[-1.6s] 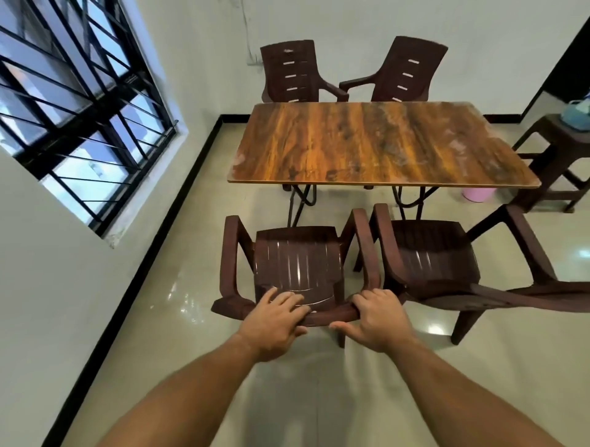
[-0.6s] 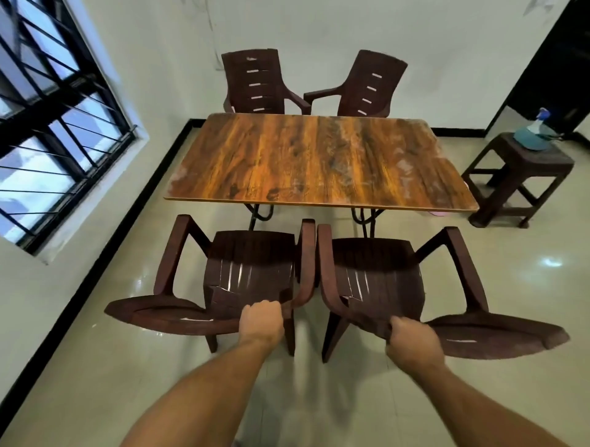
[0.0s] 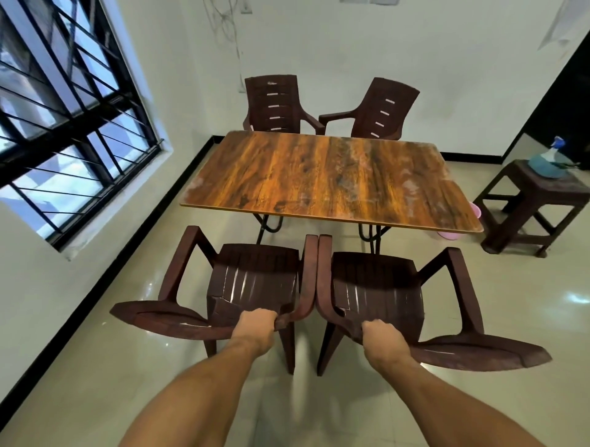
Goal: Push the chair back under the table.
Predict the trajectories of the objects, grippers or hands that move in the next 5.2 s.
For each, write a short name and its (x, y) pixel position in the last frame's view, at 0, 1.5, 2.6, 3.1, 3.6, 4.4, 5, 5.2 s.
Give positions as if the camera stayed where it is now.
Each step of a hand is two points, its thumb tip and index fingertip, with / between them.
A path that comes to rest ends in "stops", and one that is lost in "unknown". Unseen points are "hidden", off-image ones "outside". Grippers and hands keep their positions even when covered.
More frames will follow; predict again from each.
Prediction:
maroon plastic armchair: (247, 290) (239, 214) stops
maroon plastic armchair: (385, 304) (343, 280) stops
left hand: (263, 327)/(275, 327) (127, 292)/(130, 282) (159, 196)/(178, 185) (193, 163)/(210, 160) (219, 133)/(234, 130) (254, 73)/(262, 72) (273, 74)/(280, 79) (271, 78)/(278, 85)
right hand: (377, 335)/(367, 335) (128, 278)/(144, 267) (169, 193)/(183, 186) (192, 158)/(207, 167) (225, 134)/(232, 140) (254, 73)/(262, 78) (270, 74)/(272, 80) (266, 70)/(271, 82)

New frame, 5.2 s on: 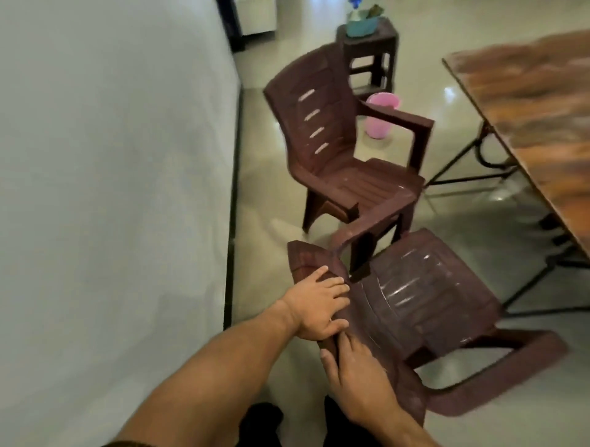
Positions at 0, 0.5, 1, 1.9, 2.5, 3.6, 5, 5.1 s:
maroon plastic armchair: (392, 309) (381, 304) (420, 271) (419, 288) (450, 268) (432, 256) (403, 208) (403, 208)
maroon plastic armchair: (339, 166) (339, 166) (339, 166) (339, 166) (339, 166) (339, 166) (332, 153) (329, 150)
left hand: (348, 320)/(348, 296) (319, 340)/(325, 312) (368, 247)/(374, 244) (364, 264)/(372, 274) (396, 243)/(401, 256) (369, 225)/(377, 235) (288, 77)/(292, 82) (283, 76)/(286, 80)
right hand: (324, 352)/(336, 325) (342, 364)/(348, 356) (399, 297)/(403, 293) (385, 331)/(385, 326) (419, 295)/(419, 289) (380, 272)/(385, 264) (259, 83)/(280, 81) (255, 84)/(274, 81)

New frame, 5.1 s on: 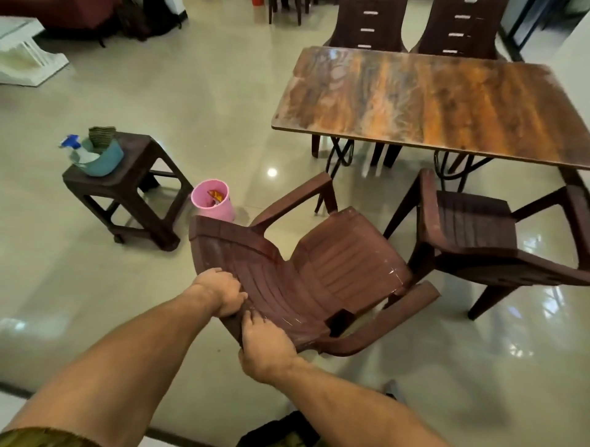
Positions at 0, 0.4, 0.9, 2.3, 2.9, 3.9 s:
maroon plastic armchair: (482, 241) (482, 241) (482, 241) (512, 236) stops
maroon plastic armchair: (300, 277) (283, 258) (320, 224) (344, 220) stops
left hand: (248, 289)/(237, 287) (254, 273)/(237, 281) (358, 234)/(344, 221) (401, 239)/(404, 237) (405, 243)/(411, 236) (406, 248)/(413, 244)
right hand: (245, 348)/(251, 309) (271, 313)/(263, 290) (385, 248)/(378, 246) (534, 262)/(508, 245) (536, 260)/(508, 250) (531, 257)/(511, 250)

